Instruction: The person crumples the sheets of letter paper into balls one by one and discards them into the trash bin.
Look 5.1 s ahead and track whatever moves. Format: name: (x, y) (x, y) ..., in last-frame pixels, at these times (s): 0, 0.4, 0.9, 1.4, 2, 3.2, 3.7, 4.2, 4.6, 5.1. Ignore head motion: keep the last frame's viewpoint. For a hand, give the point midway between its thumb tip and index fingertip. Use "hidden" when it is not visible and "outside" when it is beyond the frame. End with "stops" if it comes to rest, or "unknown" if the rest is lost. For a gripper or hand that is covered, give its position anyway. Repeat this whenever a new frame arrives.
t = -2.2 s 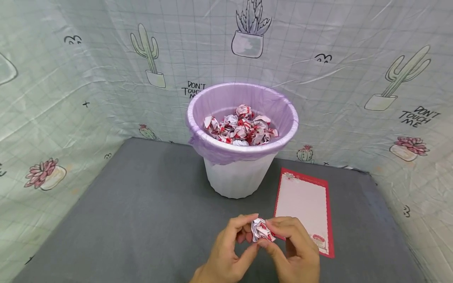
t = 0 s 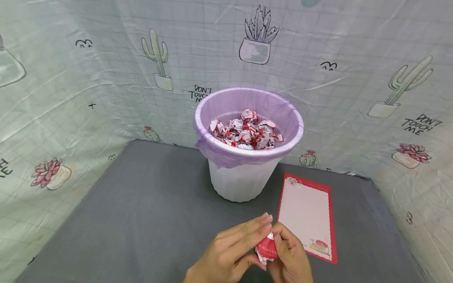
red and white crumpled paper ball: (267, 248) (264, 250) (263, 263) (264, 244) (265, 238) (271, 250) (271, 259) (282, 257) (282, 220) (309, 185)
left hand: (268, 249) (270, 260) (275, 265) (265, 242) (259, 245) (263, 254) (264, 268) (269, 250) (274, 225) (207, 137)
right hand: (269, 235) (266, 238) (266, 252) (263, 242) (261, 234) (270, 242) (269, 254) (279, 253) (282, 213) (309, 181)

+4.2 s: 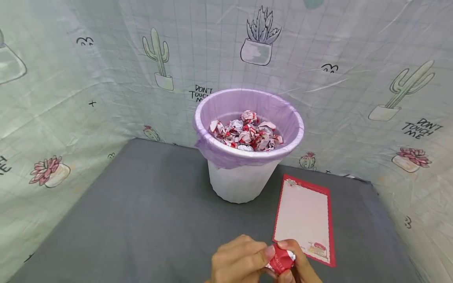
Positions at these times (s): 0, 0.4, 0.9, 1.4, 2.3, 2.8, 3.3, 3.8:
red and white crumpled paper ball: (280, 259) (281, 222) (309, 188) (300, 150) (263, 104) (252, 102) hidden hidden
left hand: (268, 252) (273, 228) (208, 138) (212, 125) stops
right hand: (277, 256) (281, 216) (308, 184) (300, 147) (259, 100) (255, 99) (258, 109) (286, 151)

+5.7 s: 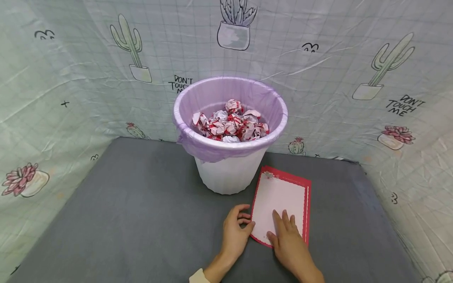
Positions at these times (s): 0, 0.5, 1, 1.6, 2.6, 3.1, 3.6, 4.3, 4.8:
red-bordered letter paper sheet: (280, 208) (278, 213) (274, 224) (251, 233) (270, 234) (261, 220) (264, 229) (243, 226) (218, 228)
left hand: (251, 215) (255, 210) (259, 226) (259, 240) (257, 212) (238, 210) (245, 252) (246, 227) (204, 200)
right hand: (270, 225) (278, 214) (268, 216) (249, 239) (296, 220) (293, 215) (282, 232) (242, 240) (229, 256)

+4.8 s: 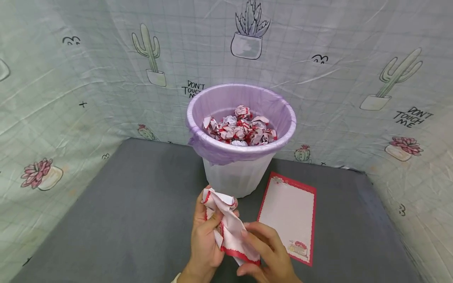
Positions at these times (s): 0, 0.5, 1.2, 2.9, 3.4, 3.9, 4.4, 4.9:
red-bordered letter paper sheet: (229, 226) (235, 238) (245, 235) (244, 247) (258, 239) (256, 241) (253, 249) (255, 255)
left hand: (214, 199) (221, 218) (254, 246) (228, 220) (251, 223) (258, 241) (245, 240) (247, 243)
right hand: (238, 253) (244, 265) (263, 233) (247, 241) (257, 237) (260, 240) (258, 254) (254, 253)

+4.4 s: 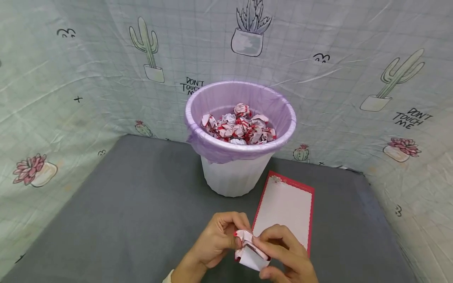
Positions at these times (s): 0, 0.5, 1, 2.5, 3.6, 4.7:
red-bordered letter paper sheet: (251, 250) (254, 256) (258, 243) (267, 240) (264, 231) (259, 234)
left hand: (244, 240) (245, 243) (254, 238) (254, 233) (262, 237) (258, 230)
right hand: (256, 255) (252, 254) (253, 238) (267, 231) (261, 229) (257, 233)

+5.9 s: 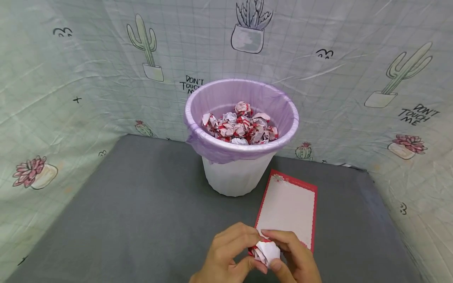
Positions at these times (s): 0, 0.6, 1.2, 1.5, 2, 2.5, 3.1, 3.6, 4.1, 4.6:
red-bordered letter paper sheet: (265, 251) (267, 246) (274, 246) (269, 237) (275, 239) (276, 241) (278, 250) (277, 250) (264, 246) (263, 238)
left hand: (264, 258) (268, 249) (271, 251) (263, 241) (269, 247) (268, 245) (277, 248) (275, 257) (269, 258) (262, 248)
right hand: (263, 242) (263, 244) (268, 241) (263, 232) (267, 235) (270, 232) (276, 240) (282, 239) (270, 240) (258, 231)

